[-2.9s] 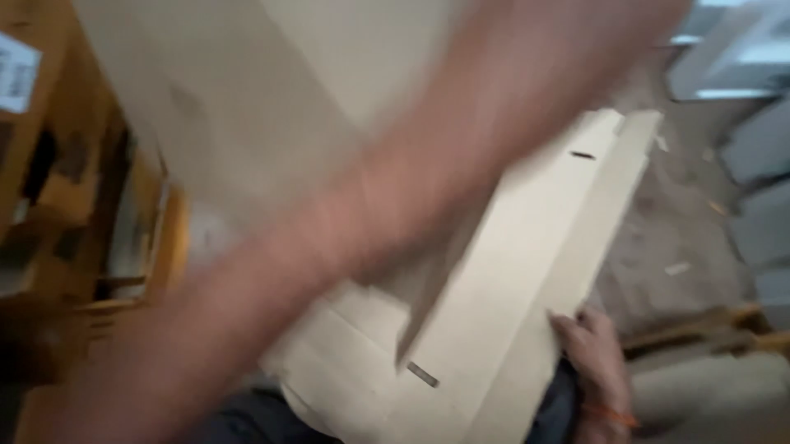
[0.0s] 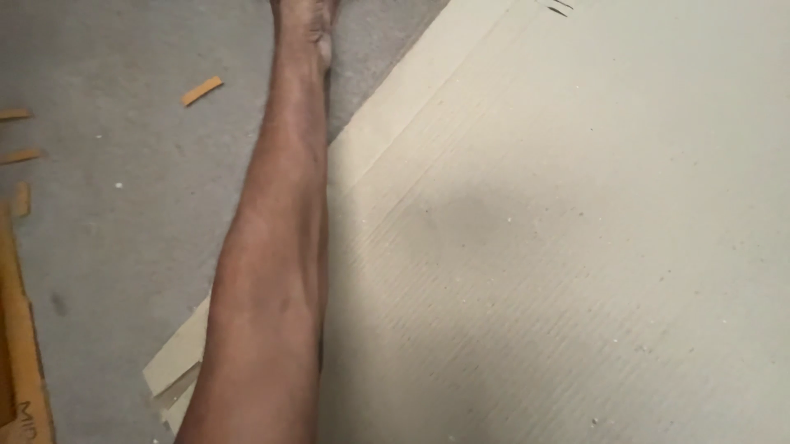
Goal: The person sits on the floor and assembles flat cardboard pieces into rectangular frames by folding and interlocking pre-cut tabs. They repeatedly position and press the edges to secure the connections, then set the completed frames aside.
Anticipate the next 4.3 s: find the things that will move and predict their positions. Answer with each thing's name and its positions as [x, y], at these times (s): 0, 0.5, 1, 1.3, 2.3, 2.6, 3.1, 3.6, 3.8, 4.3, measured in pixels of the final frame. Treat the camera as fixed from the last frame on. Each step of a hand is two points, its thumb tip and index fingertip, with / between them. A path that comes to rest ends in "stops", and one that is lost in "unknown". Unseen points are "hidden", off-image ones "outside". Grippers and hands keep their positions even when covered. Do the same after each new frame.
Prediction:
stack of flat die-cut cardboard sheets: hidden hidden hidden [674, 275] [712, 255] [490, 302] [484, 295] [480, 231] [447, 240] [494, 238]
flat cardboard sheet with stained edge: hidden hidden hidden [430, 353] [504, 337] [498, 314] hidden hidden hidden hidden
left hand: [425, 33]/[428, 34] outside [603, 246]/[584, 239] outside outside outside outside [310, 297]/[285, 289] [295, 299]/[282, 289] [220, 336]/[228, 323]

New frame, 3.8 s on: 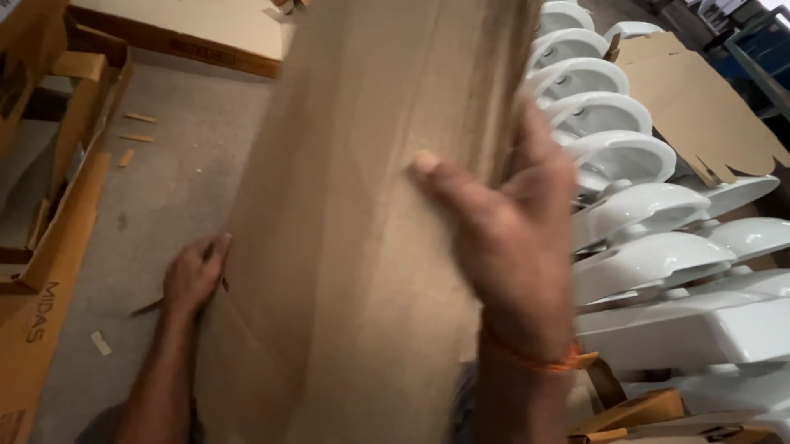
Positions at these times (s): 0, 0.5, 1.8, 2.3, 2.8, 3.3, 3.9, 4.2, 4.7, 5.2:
stack of flat die-cut cardboard sheets: [358, 222] [390, 229] [276, 265] [255, 253] stops
orange and beige MIDAS carton blank: hidden hidden hidden hidden hidden [378, 214] [305, 333] [311, 305] [285, 264] [321, 315]
left hand: [230, 238]/[216, 240] [163, 234]/[160, 248] [301, 418]/[294, 379] [348, 379]/[325, 339] [316, 331]/[301, 304] [169, 401]/[173, 344] [91, 435]/[53, 424] [108, 367]/[67, 360] [166, 300]/[159, 316] [139, 385]/[108, 408]
right hand: [429, 163]/[454, 98] [554, 206]/[549, 176] [452, 110]/[464, 103] unknown

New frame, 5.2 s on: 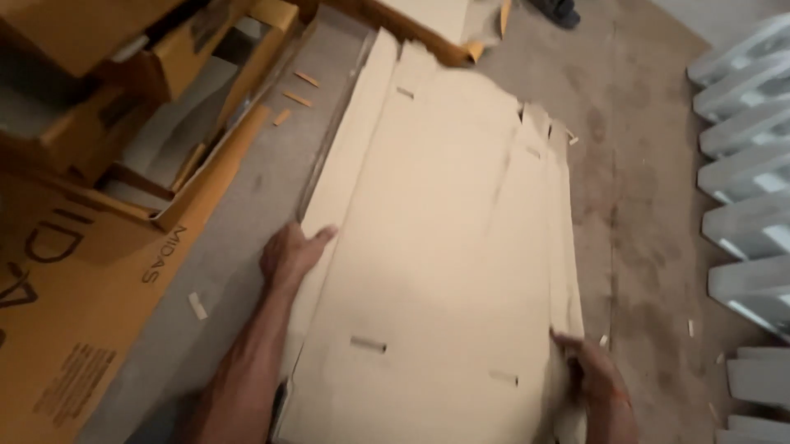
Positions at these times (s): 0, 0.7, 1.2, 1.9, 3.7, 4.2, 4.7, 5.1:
orange and beige MIDAS carton blank: [438, 247] [425, 248] [437, 254] [414, 252] [404, 281] [424, 252] [410, 260] [403, 267]
left hand: [336, 231]/[301, 241] [308, 227]/[267, 196] [315, 245]/[292, 219] [328, 246]/[324, 231] unknown
right hand: [552, 341]/[562, 353] [521, 347]/[530, 355] [516, 329]/[542, 338] [510, 318]/[524, 312] [467, 288]/[495, 281] [509, 322]/[545, 323] [377, 431]/[391, 343] [387, 408]/[392, 358]

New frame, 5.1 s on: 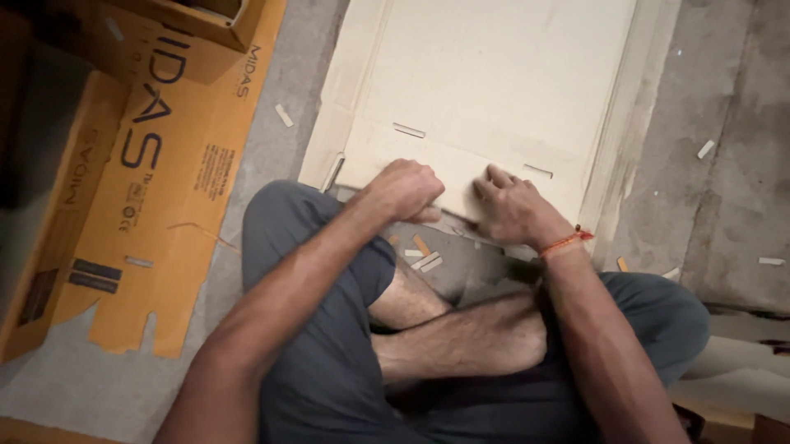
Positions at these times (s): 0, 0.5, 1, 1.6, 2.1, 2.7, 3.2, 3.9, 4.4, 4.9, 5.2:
orange and beige MIDAS carton blank: [488, 80] [469, 92] [499, 47] [490, 31] [480, 38] [497, 39] [487, 43] [482, 45] [483, 48] [492, 62] [487, 63]
left hand: [429, 215]/[423, 192] [448, 152]/[436, 97] [463, 173]/[459, 145] [476, 99]/[479, 48] [494, 187]/[455, 170] [451, 241]/[475, 216] [461, 243]/[481, 219] [465, 254]/[479, 217] [459, 242]/[476, 217] [318, 126]/[307, 116] [329, 122]/[345, 111]
right hand: [480, 223]/[482, 178] [505, 164]/[551, 141] [515, 152]/[559, 131] [495, 130]/[539, 96] [662, 139]/[668, 143] [626, 172]/[637, 185] [606, 180]/[619, 182] [626, 190]/[617, 144] [593, 176]/[602, 155] [594, 178]/[606, 165] [589, 177]/[602, 165]

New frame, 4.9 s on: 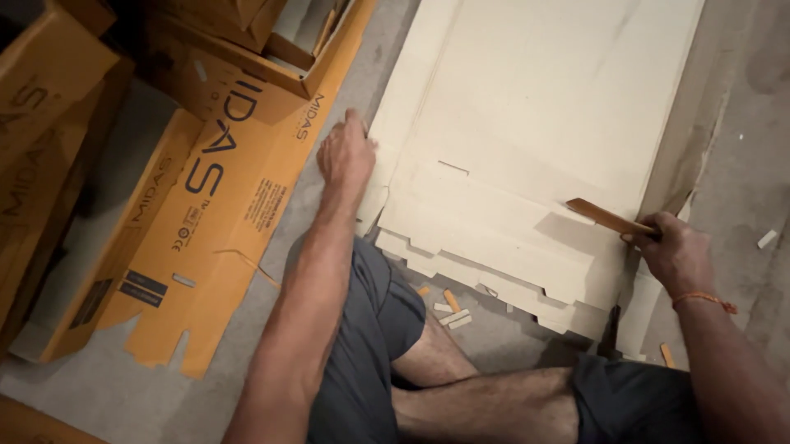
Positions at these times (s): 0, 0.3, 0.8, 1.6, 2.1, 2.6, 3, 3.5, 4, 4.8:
orange and beige MIDAS carton blank: [543, 105] [539, 105] [540, 107] [535, 101] [539, 101] [534, 100] [567, 93] [594, 82] [593, 91] [571, 94]
left hand: [370, 134]/[361, 122] [384, 132]/[400, 125] [384, 147]/[388, 144] [428, 197]/[408, 143] [433, 197]/[408, 158] [469, 131]/[437, 130] [487, 126]/[462, 121] [662, 192]/[601, 200] [620, 230]/[585, 211] [607, 201]/[576, 200]
right hand: [627, 234]/[640, 224] [623, 233]/[637, 223] [627, 235]/[638, 226] [632, 209]/[635, 207] [637, 219]/[623, 206] [607, 241]/[620, 220] [635, 231]/[654, 231] [634, 241]/[645, 247] [653, 230]/[656, 236] [658, 236]/[650, 250]

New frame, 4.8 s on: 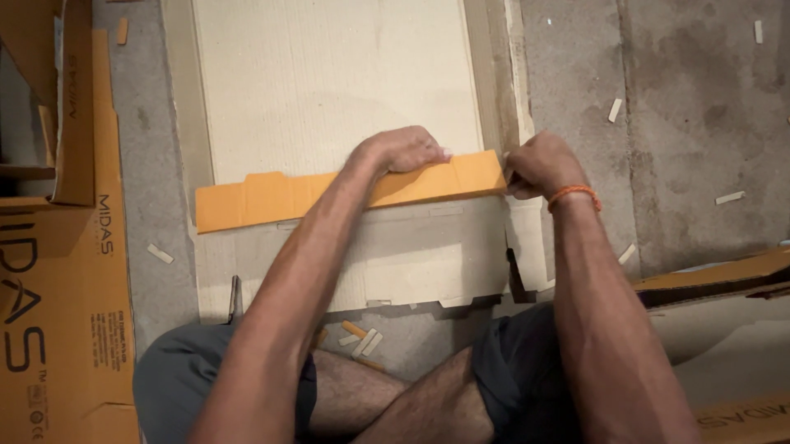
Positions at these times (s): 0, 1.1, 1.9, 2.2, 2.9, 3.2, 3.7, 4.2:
orange and beige MIDAS carton blank: [346, 92] [339, 90] [305, 52] [298, 53] [315, 81] [325, 86] [323, 57] [317, 73]
left hand: [449, 157]/[429, 171] [438, 203]/[430, 190] [429, 197]/[422, 191] [412, 217]/[404, 208] [250, 258]/[226, 241] [277, 234]/[280, 224] [285, 232]/[287, 215] [286, 241]/[295, 231]
right hand: [510, 160]/[514, 177] [459, 199]/[461, 189] [442, 192]/[448, 188] [443, 198]/[446, 193] [451, 205]/[451, 192] [446, 208]/[447, 196] [439, 207]/[439, 196] [435, 215]/[438, 202]

